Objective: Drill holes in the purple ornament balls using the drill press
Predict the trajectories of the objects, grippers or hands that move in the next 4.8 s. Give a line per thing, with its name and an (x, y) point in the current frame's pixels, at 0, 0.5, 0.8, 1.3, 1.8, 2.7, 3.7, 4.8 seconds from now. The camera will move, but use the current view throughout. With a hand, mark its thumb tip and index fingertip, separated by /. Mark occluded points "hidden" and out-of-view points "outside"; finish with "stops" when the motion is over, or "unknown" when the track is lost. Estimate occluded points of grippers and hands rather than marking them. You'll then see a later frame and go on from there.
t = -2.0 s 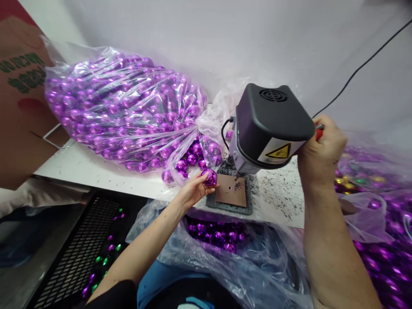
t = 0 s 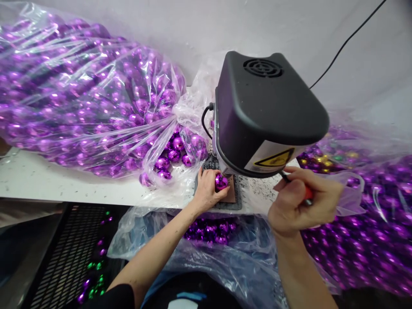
drill press lever with red grip: (306, 192) (292, 201) (277, 195) (270, 196) (323, 130) (320, 123) (318, 123) (317, 179)
purple ornament ball: (221, 182) (221, 182) (221, 182) (221, 181) (221, 207) hidden hidden hidden
purple ornament ball: hidden hidden hidden hidden hidden (170, 168) (211, 178) (221, 181)
left hand: (225, 185)/(222, 175) (226, 185)/(223, 176) (227, 185)/(224, 176) (227, 186)/(223, 176) (230, 215)/(226, 194) (175, 176)/(172, 165) (214, 184)/(211, 170) (226, 184)/(222, 177)
right hand: (286, 180)/(288, 175) (287, 187)/(274, 180) (282, 190)/(275, 182) (271, 189)/(267, 183) (306, 99)/(296, 123) (301, 101)/(299, 125) (303, 101)/(299, 125) (298, 165)/(292, 163)

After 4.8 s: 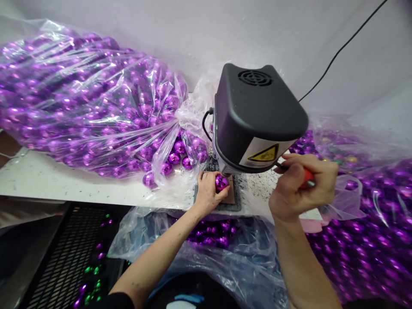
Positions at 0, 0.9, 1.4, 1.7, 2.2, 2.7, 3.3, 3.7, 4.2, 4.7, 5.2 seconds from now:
drill press lever with red grip: (306, 175) (276, 196) (311, 160) (308, 124) (305, 126) (305, 126) (303, 124) (303, 125) (304, 123) stops
purple ornament ball: (221, 183) (221, 184) (221, 183) (217, 214) hidden hidden hidden hidden hidden hidden hidden
purple ornament ball: (149, 180) (149, 180) (149, 180) (149, 180) (146, 180) (162, 177) (171, 163) (192, 185) (216, 182) (219, 181) (220, 183)
left hand: (225, 185)/(221, 178) (226, 186)/(221, 178) (226, 186)/(222, 176) (225, 220)/(221, 201) (153, 176)/(148, 174) (163, 180)/(153, 167) (178, 172)/(172, 158) (185, 181)/(193, 176) (222, 189)/(218, 174) (223, 188)/(221, 174) (226, 186)/(222, 177)
right hand: (289, 163)/(284, 162) (265, 190)/(263, 184) (290, 149)/(281, 152) (288, 108)/(288, 125) (284, 111)/(288, 127) (285, 116)/(287, 124) (284, 111)/(286, 124) (286, 109)/(288, 125) (289, 106)/(289, 124) (288, 105)/(289, 125) (292, 107)/(289, 127)

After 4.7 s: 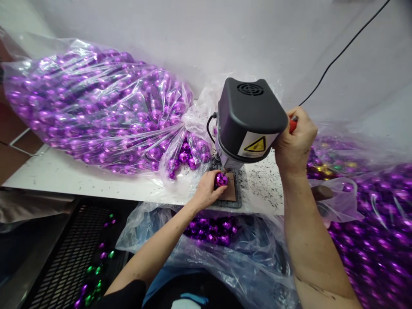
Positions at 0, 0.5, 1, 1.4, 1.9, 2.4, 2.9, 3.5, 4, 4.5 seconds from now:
drill press lever with red grip: (292, 124) (293, 125) (286, 179) (279, 185) (271, 187) (294, 128) (292, 126) stops
purple ornament ball: hidden hidden hidden hidden hidden hidden hidden (182, 154) (208, 179) (222, 180)
left hand: (225, 186)/(223, 173) (228, 185)/(224, 176) (227, 185)/(223, 177) (227, 185)/(224, 177) (227, 184)/(223, 177) (227, 185)/(223, 175) (205, 211)/(205, 197) (186, 157)/(184, 152) (213, 182)/(209, 173) (226, 186)/(224, 173)
right hand: (278, 110)/(280, 126) (281, 111)/(280, 128) (273, 170)/(273, 169) (267, 177)/(266, 173) (262, 180)/(261, 175) (281, 120)/(280, 136) (276, 116)/(278, 129) (275, 115)/(276, 128) (275, 112)/(281, 128) (276, 111)/(280, 127)

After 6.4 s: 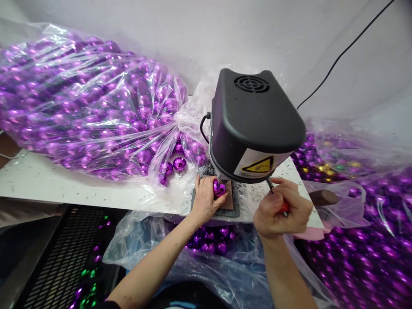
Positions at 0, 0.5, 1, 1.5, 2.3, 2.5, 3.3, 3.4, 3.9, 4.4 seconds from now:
drill press lever with red grip: (283, 206) (264, 201) (304, 132) (306, 132) (304, 132) (305, 130) (305, 130) (305, 132) (297, 196) (279, 208)
purple ornament ball: (219, 187) (219, 187) (213, 207) hidden hidden hidden hidden hidden hidden hidden
purple ornament ball: (180, 164) (180, 164) (180, 164) (180, 164) (186, 183) (191, 189) (220, 186) stops
left hand: (224, 191)/(219, 180) (225, 191)/(219, 182) (220, 214)/(213, 199) (201, 249)/(203, 225) (181, 175)/(190, 175) (188, 180)/(198, 181) (223, 191)/(219, 179) stops
right hand: (269, 192)/(268, 193) (258, 195)/(257, 194) (288, 112)/(288, 130) (284, 118)/(290, 134) (283, 114)/(289, 133) (283, 113)/(290, 132) (285, 111)/(286, 132) (286, 112)/(285, 132) (279, 180)/(278, 181) (264, 192)/(264, 186)

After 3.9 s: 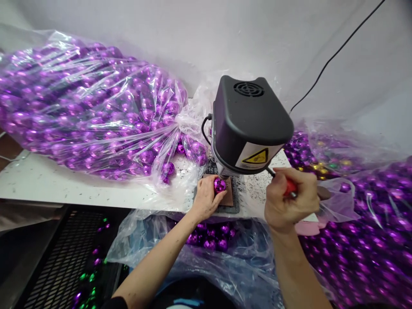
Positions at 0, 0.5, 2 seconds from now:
drill press lever with red grip: (290, 186) (275, 199) (296, 130)
left hand: (223, 189)/(220, 179) (224, 190)/(220, 180) (187, 215)/(185, 200)
right hand: (274, 173)/(273, 174) (261, 185)/(261, 179) (276, 121)/(278, 131)

